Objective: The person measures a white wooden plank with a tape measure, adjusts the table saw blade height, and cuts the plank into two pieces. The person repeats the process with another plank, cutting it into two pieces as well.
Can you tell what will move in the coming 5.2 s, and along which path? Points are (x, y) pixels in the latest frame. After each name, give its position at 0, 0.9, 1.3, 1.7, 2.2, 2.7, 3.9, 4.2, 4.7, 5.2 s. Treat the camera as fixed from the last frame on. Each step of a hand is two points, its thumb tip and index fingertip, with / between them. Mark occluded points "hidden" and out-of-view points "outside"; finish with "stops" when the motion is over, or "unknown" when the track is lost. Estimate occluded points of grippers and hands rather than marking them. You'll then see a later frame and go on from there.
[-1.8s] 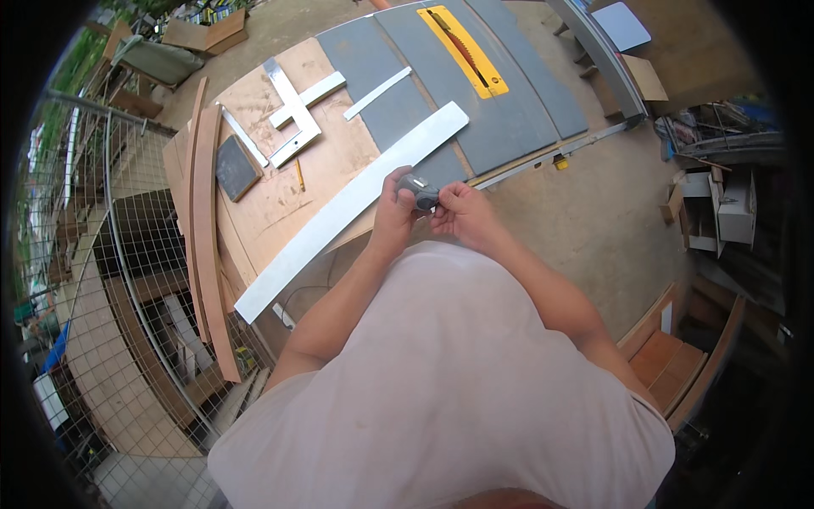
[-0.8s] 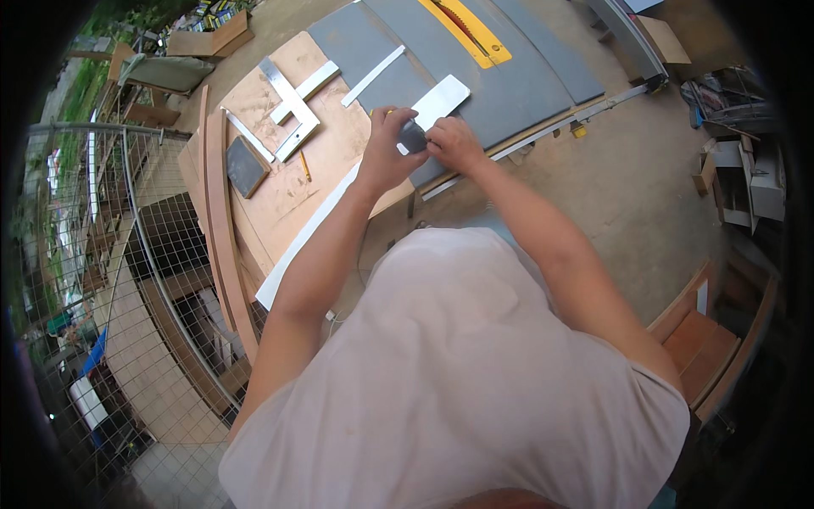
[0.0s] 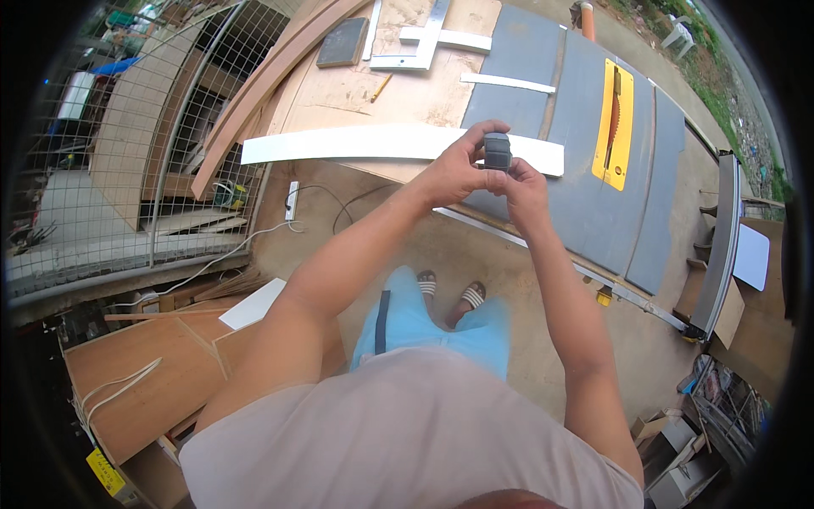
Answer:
grey tape measure with yellow blade: (496, 150) hidden hidden hidden hidden (511, 145) (506, 152) (518, 148) (504, 153) hidden
left hand: (511, 185)/(508, 131) (494, 152)/(516, 141) (487, 133)/(506, 108) (499, 178)/(529, 138) (505, 181)/(530, 131) (502, 181)/(534, 129) (499, 144)/(494, 136) (501, 148)/(500, 137) (501, 150)/(497, 140) (504, 154)/(507, 147)
right hand: (494, 172)/(491, 166) (516, 148)/(524, 153) (503, 170)/(510, 168) (502, 156)/(504, 150) (507, 177)/(508, 161) (498, 149)/(517, 101) (521, 163)/(524, 147) (516, 202)/(535, 184) (497, 191)/(514, 171) (488, 191)/(504, 170)

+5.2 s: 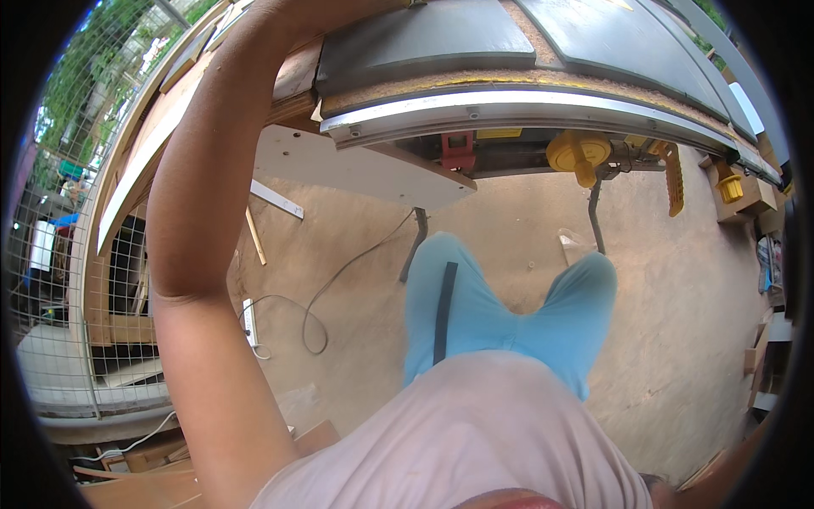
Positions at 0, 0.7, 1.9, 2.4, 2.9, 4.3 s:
long white wooden plank: (165, 125) (165, 125) (165, 125) outside (259, 22) (263, 13)
left hand: outside outside outside outside (282, 36)/(280, 9) unknown

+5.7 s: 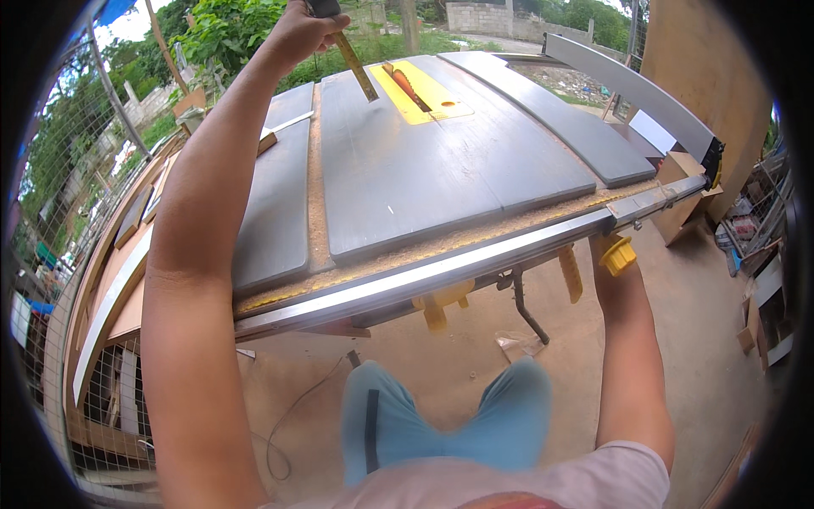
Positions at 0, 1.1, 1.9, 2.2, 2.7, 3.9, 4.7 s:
left hand: (341, 23)/outside (372, 13)/outside (379, 16)/outside (384, 17)/outside (389, 17)/outside (380, 17)/outside (378, 9)/outside
right hand: (587, 170)/(581, 176) (433, 322)/(437, 311) (418, 317)/(429, 306) (461, 313)/(469, 308) (415, 322)/(424, 314) (415, 313)/(428, 303) (471, 296)/(483, 288)

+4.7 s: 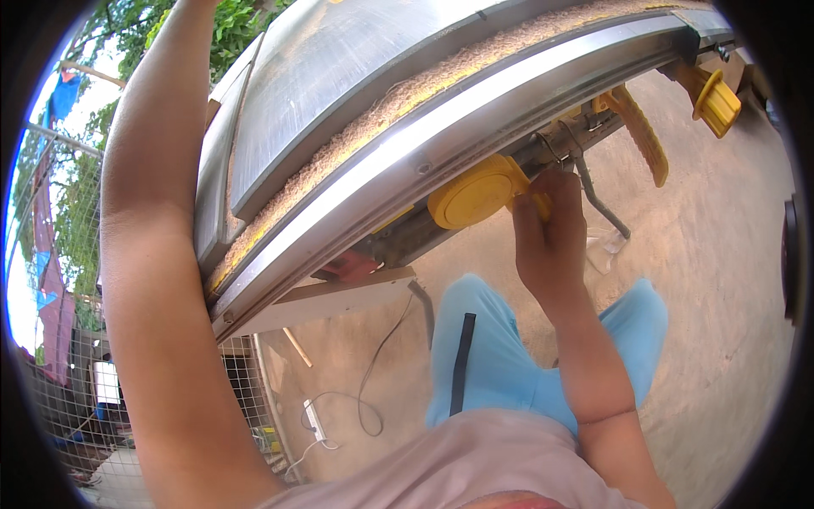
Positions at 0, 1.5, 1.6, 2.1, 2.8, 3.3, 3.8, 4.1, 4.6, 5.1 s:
yellow blade height crank wheel: (473, 193) (527, 211) (525, 211) (505, 218) (491, 206) (484, 209) (482, 202) stops
right hand: (521, 197)/(534, 183) (495, 223)/(524, 186) (498, 231)/(519, 186) (473, 244)/(491, 193) (426, 279)/(439, 226) (428, 286)/(439, 230) (429, 281)/(439, 229) stops

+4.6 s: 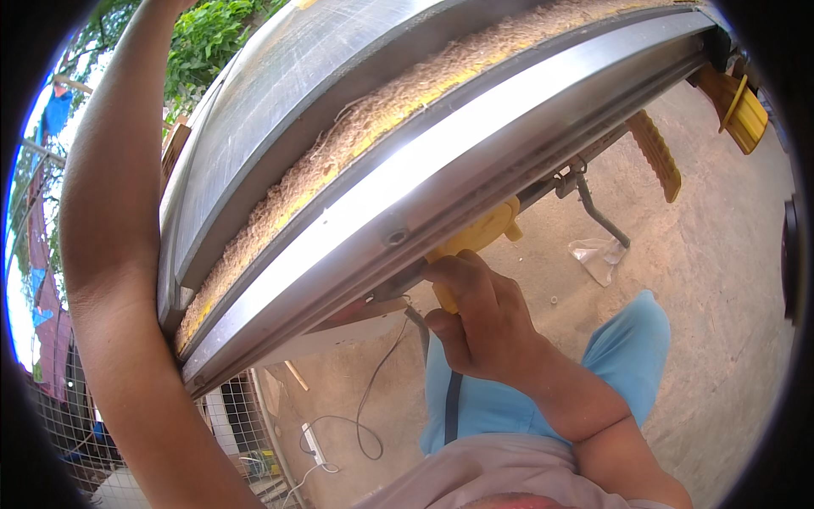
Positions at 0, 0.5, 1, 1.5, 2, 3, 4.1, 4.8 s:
right hand: (422, 316)/(430, 270) (420, 317)/(429, 268) (422, 313)/(425, 275) (424, 310)/(428, 285) (434, 314)/(423, 284) (444, 309)/(440, 294) stops

